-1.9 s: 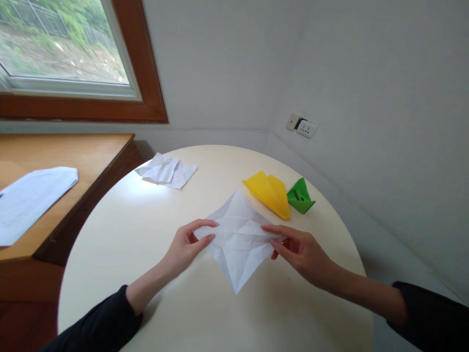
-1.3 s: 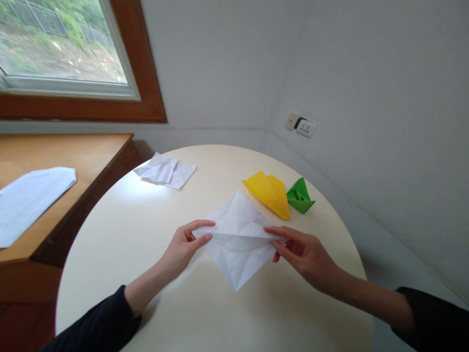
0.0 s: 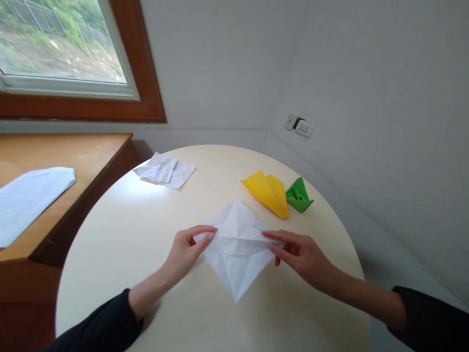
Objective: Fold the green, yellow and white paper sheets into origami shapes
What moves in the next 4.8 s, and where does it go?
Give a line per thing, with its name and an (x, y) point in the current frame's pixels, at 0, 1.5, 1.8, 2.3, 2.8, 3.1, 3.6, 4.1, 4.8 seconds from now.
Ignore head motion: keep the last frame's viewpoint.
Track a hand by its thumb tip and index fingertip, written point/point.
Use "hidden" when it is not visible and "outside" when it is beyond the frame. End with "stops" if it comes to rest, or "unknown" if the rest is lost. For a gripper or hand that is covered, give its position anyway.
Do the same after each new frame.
white creased square origami paper: (237, 246) (238, 242) (238, 243) (238, 244) (240, 245) (242, 242) (223, 226) (220, 236) (226, 236)
left hand: (215, 234)/(217, 234) (215, 243)/(221, 228) (214, 244)/(221, 229) (214, 246)/(218, 246) (216, 254)/(220, 248) (217, 251)/(222, 244) (201, 226)/(191, 208) (207, 224)/(210, 226) (215, 237)/(217, 233)
right hand: (268, 247)/(258, 235) (271, 247)/(259, 234) (274, 239)/(262, 236) (271, 246)/(264, 233) (275, 245)/(268, 234) (274, 243)/(267, 230) (248, 224)/(249, 209) (239, 227)/(236, 217) (242, 222)/(240, 228)

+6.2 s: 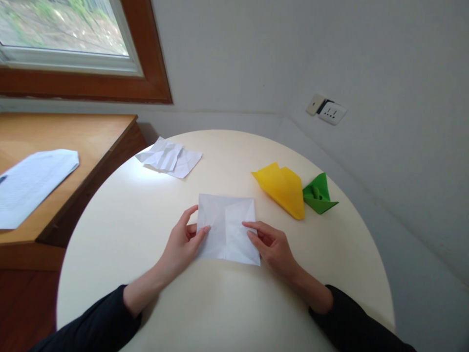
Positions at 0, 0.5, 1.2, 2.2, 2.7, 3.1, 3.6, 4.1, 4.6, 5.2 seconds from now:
white creased square origami paper: (226, 228) (227, 228) (228, 231) (229, 230) (226, 228) (224, 223) (218, 229) (219, 240) (222, 268) (224, 281)
left hand: (212, 225)/(202, 208) (211, 229)/(197, 203) (212, 235)/(216, 229) (211, 231)/(214, 227) (210, 231)/(215, 219) (215, 236)/(218, 216) (215, 232)/(219, 216) (222, 233)/(221, 228) (228, 255)/(229, 258) (232, 282)/(233, 274)
right hand: (248, 233)/(240, 226) (245, 236)/(239, 224) (244, 238)/(238, 227) (245, 237)/(240, 228) (246, 239)/(248, 211) (238, 257)/(242, 217) (235, 262)/(221, 237) (239, 256)/(229, 245) (248, 240)/(246, 221) (242, 253)/(243, 263)

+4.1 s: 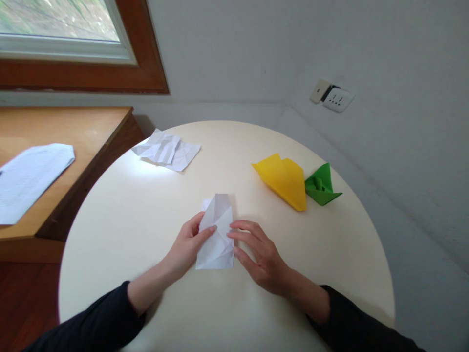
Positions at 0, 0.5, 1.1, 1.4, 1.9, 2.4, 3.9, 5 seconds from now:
white creased square origami paper: (218, 233) (221, 261) (223, 274) (226, 272) (223, 242) (220, 232) (225, 234) (226, 245)
left hand: (221, 226)/(219, 221) (227, 248)/(228, 251) (231, 275)/(233, 267) (232, 278)/(232, 269) (225, 241)/(227, 238) (223, 231)/(226, 226) (221, 240)/(227, 232) (225, 241)/(233, 241)
right hand: (238, 249)/(227, 238) (247, 233)/(246, 213) (241, 246)/(242, 255) (242, 237)/(246, 248) (251, 217)/(244, 210) (236, 237)/(231, 216) (249, 228)/(239, 219) (250, 233)/(237, 243)

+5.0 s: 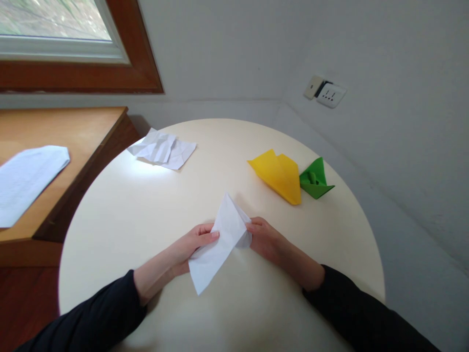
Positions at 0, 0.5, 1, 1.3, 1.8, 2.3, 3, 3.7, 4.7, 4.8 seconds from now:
white creased square origami paper: (222, 239) (224, 242) (225, 244) (223, 251) (221, 249) (223, 258) (222, 250) (229, 262) (228, 246) (231, 246)
left hand: (220, 234)/(230, 234) (226, 236)/(231, 236) (229, 241)/(230, 242) (230, 255)/(237, 241) (226, 240)/(235, 241) (231, 246)/(235, 250) (225, 236)/(233, 238) (234, 254)/(238, 249) (227, 233)/(232, 233) (228, 233)/(233, 234)
right hand: (245, 226)/(233, 236) (243, 234)/(228, 239) (244, 235)/(231, 240) (240, 238)/(227, 236) (232, 230)/(226, 216) (239, 231)/(232, 239) (250, 217)/(236, 225) (228, 233)/(225, 224) (234, 239)/(221, 219) (234, 239)/(221, 219)

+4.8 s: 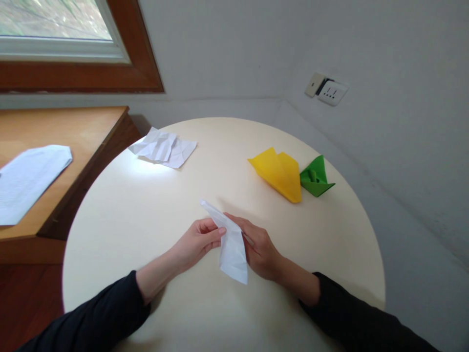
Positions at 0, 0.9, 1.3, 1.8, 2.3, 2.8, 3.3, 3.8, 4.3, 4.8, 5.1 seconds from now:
white creased square origami paper: (231, 242) (242, 229) (247, 222) (241, 207) (233, 201) (236, 201) (228, 206) (231, 210) (230, 221) stops
left hand: (228, 230)/(233, 231) (206, 209)/(212, 214) (211, 217)/(214, 218) (209, 215)/(217, 208) (207, 215)/(217, 214) (208, 219)/(213, 217) (209, 223)/(200, 235) (208, 226)/(218, 219) (218, 237)/(224, 223) (232, 252)/(229, 223) (230, 253)/(234, 235)

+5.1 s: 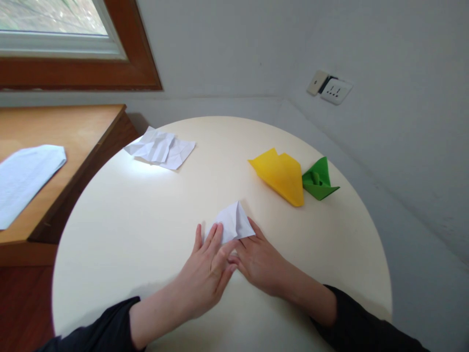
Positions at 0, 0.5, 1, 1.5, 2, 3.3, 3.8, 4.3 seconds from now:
white creased square origami paper: (233, 225) (228, 226) (212, 227) (208, 232) (209, 234) (213, 230) (213, 227) (219, 229)
left hand: (229, 261)/(234, 241) (243, 271)/(235, 229) (240, 256)/(222, 232) (218, 258)/(203, 240) (212, 265)/(205, 248) (203, 217)/(207, 223) (215, 224)/(213, 233) (229, 239)/(232, 244)

